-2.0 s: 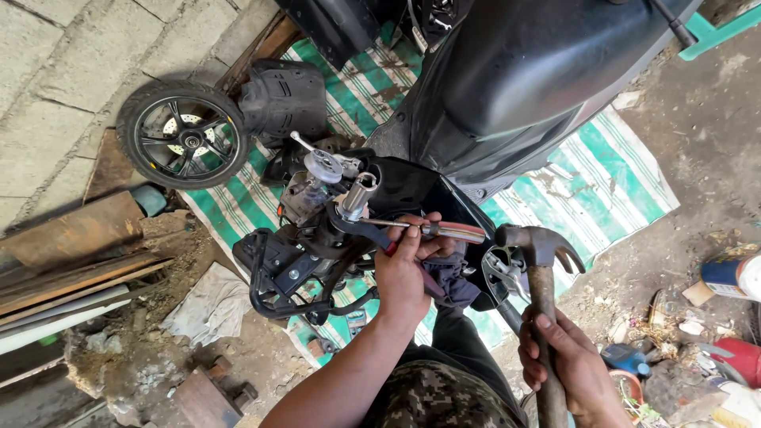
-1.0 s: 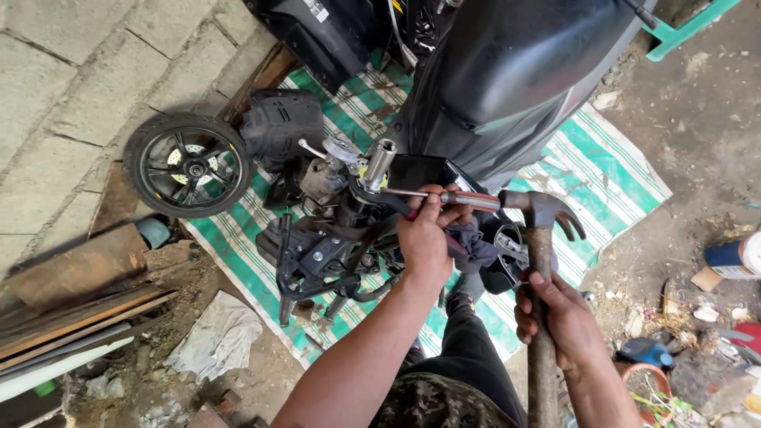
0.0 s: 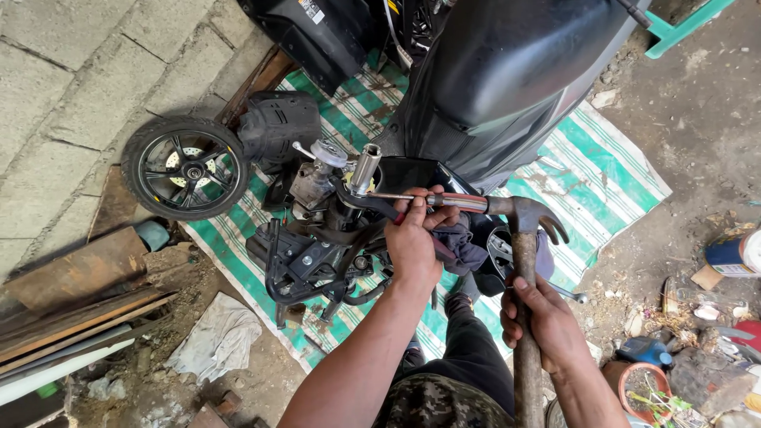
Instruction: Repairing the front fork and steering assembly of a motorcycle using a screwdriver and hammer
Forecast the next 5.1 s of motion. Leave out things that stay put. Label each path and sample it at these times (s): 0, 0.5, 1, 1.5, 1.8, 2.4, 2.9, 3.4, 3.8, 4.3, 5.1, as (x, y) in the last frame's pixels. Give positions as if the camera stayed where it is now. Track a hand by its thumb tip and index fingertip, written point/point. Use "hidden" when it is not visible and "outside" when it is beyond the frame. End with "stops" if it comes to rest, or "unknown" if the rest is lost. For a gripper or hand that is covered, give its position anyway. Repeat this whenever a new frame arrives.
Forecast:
claw hammer with wooden handle: (524, 291) (582, 291) (613, 300) (618, 304) (528, 290) (526, 290) (580, 313) (546, 300) (540, 300) (533, 298) (646, 318)
right hand: (517, 281)/(513, 290) (582, 275)/(573, 283) (616, 280)/(606, 288) (620, 282)/(612, 290) (518, 283)/(520, 300) (517, 277)/(518, 290) (575, 283)/(576, 291) (539, 282)/(536, 291) (532, 287)/(532, 302) (526, 283)/(525, 298) (654, 292)/(644, 300)

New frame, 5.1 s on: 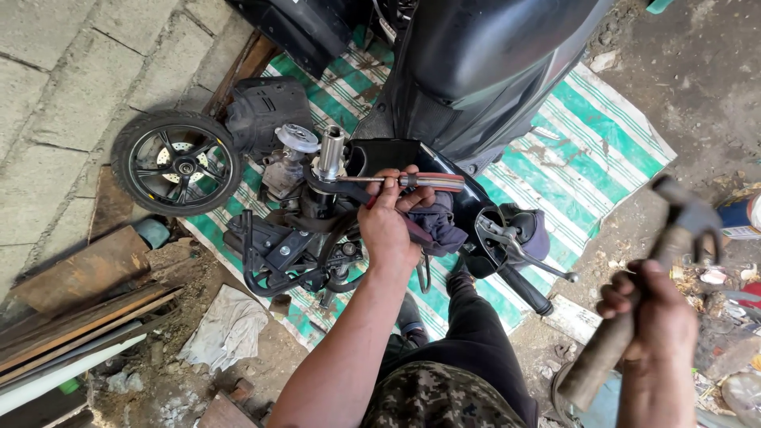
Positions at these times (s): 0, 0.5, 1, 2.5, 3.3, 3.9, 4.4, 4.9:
claw hammer with wooden handle: (639, 291) (539, 273) (516, 281) (500, 285) (560, 241) outside outside outside
red-handled screwdriver: (409, 181) (407, 184) (411, 182) (410, 183) (411, 188) (417, 187) (423, 193) outside
dark purple rag: (436, 225) (436, 227) (440, 225) (435, 229) (439, 231) (441, 237) (436, 247) (412, 257)
left hand: (393, 179)/(397, 178) (391, 178)/(398, 183) (392, 178)/(402, 174) (391, 177)/(398, 180) (394, 184)/(394, 188) (406, 186)/(417, 186) (412, 185)/(424, 179) (401, 200)/(417, 205)
right hand: (647, 264)/(637, 273) (532, 259)/(531, 271) (507, 264)/(509, 285) (490, 262)/(487, 274) (547, 227)/(544, 228) outside (452, 217)/(438, 187) (482, 1)/outside

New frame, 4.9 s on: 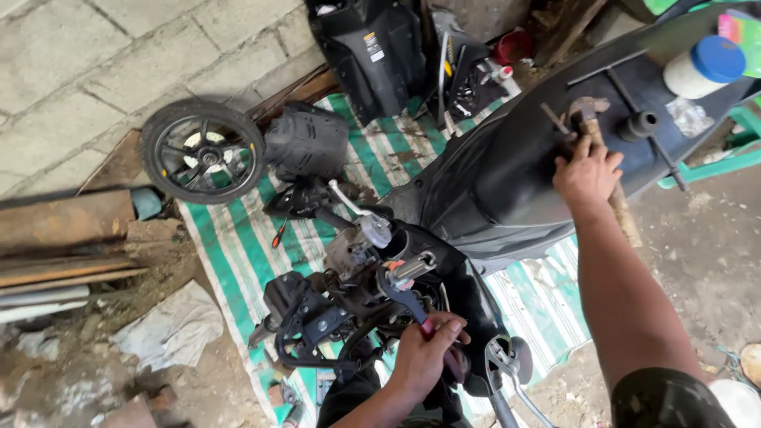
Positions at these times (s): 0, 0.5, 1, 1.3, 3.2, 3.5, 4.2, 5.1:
hook spanner with red grip: (419, 314) (422, 321) (432, 303) (425, 308) (589, 117) (596, 120) hidden hidden
dark purple rag: (449, 378) outside outside outside (608, 106) (607, 99) hidden hidden
left hand: (456, 321)/(465, 328) (464, 377)/(445, 398) (424, 404)/(421, 406) outside outside (293, 404)/(295, 405) (291, 331)/(292, 306) (287, 336)/(279, 315)
right hand: (557, 159)/(587, 135) (480, 347)/(466, 326) (437, 335)/(438, 312) (424, 337)/(433, 316) (598, 110)/(637, 108) (612, 105)/(598, 116) outside outside

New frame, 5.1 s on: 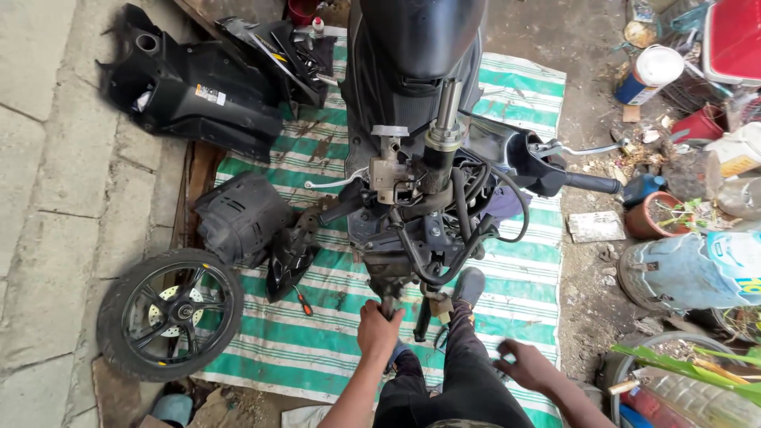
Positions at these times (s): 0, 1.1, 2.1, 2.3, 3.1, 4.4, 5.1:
left hand: (403, 308)/(380, 307) (403, 313)/(378, 306) (400, 304)/(378, 296) (392, 296)/(386, 294) (393, 288)/(380, 276) (404, 309)/(385, 300) (392, 284)/(376, 276)
right hand: (493, 362)/(499, 355) (437, 297)/(434, 293) (437, 309)/(438, 301) (440, 317)/(441, 308) (443, 308)/(443, 305) (431, 279)/(436, 275) (438, 296)/(435, 302)

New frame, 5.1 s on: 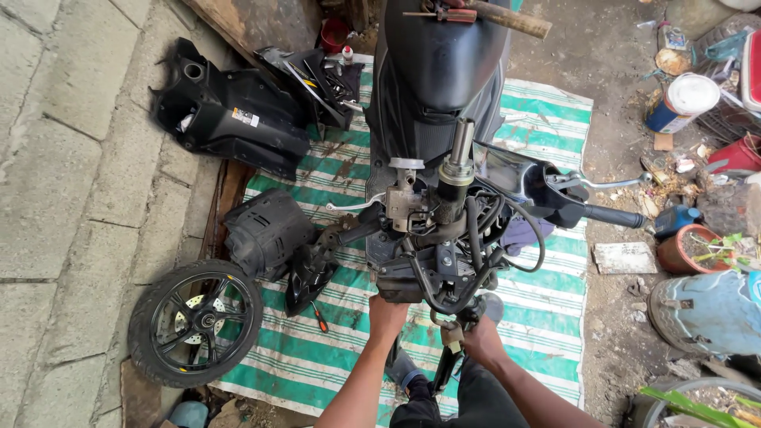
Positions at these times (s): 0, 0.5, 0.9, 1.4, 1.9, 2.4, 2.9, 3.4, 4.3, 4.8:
motorcycle front fork: (421, 339) (421, 334) (424, 329) (426, 334) (423, 320) (425, 334) (426, 338) (422, 330) (423, 334) (420, 329)
left hand: (405, 305)/(391, 296) (414, 347)/(389, 327) (412, 304)/(381, 285) (413, 297)/(399, 282) (414, 316)/(397, 302) (404, 285)/(393, 274) (416, 288)/(406, 279) (400, 317)/(382, 306) (417, 296)/(407, 290) (416, 329)/(391, 314)
right hand: (451, 320)/(448, 326) (447, 310)/(449, 295) (458, 340)/(465, 316) (495, 377)/(498, 374) (449, 309)/(452, 289) (457, 348)/(465, 325) (461, 343)/(467, 336) (454, 311)/(459, 305) (464, 359)/(465, 345) (464, 332)/(474, 317)

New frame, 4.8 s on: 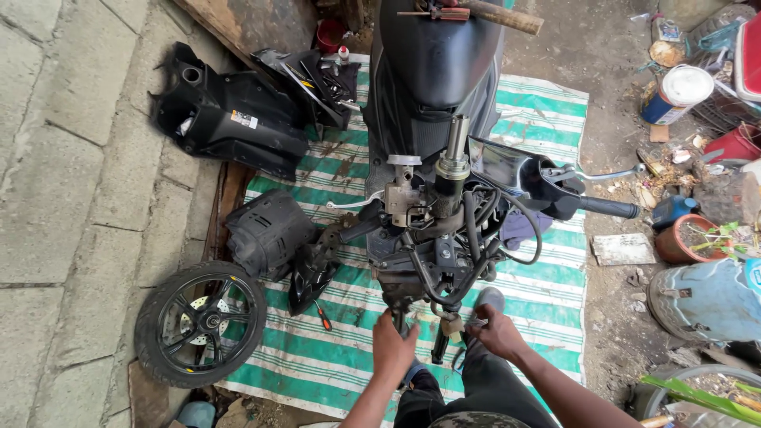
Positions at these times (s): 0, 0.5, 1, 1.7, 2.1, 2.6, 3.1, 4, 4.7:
left hand: (418, 324)/(393, 310) (413, 312)/(395, 304) (409, 289)/(403, 288) (414, 321)/(402, 311) (409, 310)/(393, 297) (412, 306)/(398, 311) (409, 297)/(394, 293) (415, 295)/(404, 287) (413, 293)/(385, 269)
right hand: (466, 325)/(475, 311) (445, 302)/(443, 290) (459, 354)/(464, 336) (462, 318)/(465, 297) (450, 310)/(454, 302) (455, 310)/(461, 318) (450, 326)/(458, 331) (440, 314)/(450, 320) (459, 344)/(462, 326)

